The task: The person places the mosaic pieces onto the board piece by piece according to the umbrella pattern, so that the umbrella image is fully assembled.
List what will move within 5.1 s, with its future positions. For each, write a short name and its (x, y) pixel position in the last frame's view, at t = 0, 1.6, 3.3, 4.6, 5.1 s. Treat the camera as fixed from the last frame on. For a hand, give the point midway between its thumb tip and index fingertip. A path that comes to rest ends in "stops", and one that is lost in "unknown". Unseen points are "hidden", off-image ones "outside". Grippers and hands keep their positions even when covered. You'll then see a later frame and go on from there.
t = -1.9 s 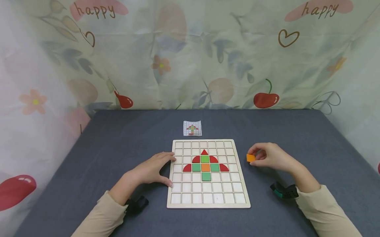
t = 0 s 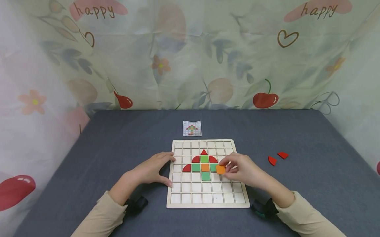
orange square tile: (221, 169) (206, 187) stops
red quarter-circle tile: (272, 161) (272, 161) (271, 159) (252, 155) (238, 158)
right hand: (221, 170) (208, 185) (265, 158) (248, 156) (237, 157)

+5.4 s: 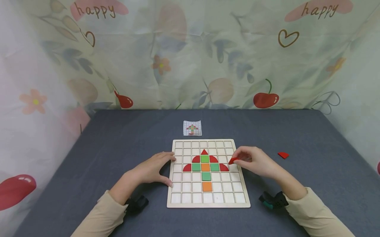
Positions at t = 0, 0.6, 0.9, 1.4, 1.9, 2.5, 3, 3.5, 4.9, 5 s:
red quarter-circle tile: (233, 161) (224, 168) (218, 172) (212, 182) (208, 192) (207, 196) stops
right hand: (232, 161) (223, 167) (221, 170) (214, 179) (210, 187) (209, 192) (209, 194) (209, 194) (274, 151) (275, 152)

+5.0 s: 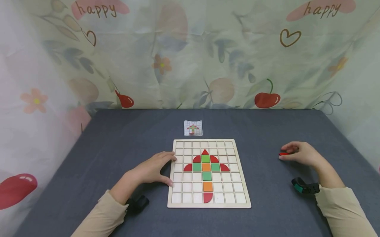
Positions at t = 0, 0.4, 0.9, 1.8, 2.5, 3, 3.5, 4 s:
red quarter-circle tile: (284, 154) (284, 154) (277, 150) (246, 155) (233, 162) (223, 169) (214, 178) (207, 187)
right hand: (276, 153) (278, 154) (270, 150) (243, 156) (230, 162) (222, 168) (212, 177) (204, 183)

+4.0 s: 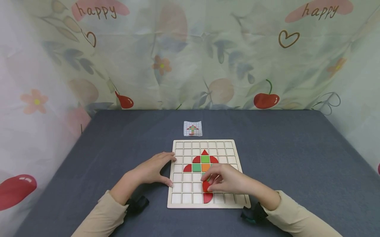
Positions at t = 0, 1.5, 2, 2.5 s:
red quarter-circle tile: (207, 187) (200, 197) stops
right hand: (204, 183) (198, 194) stops

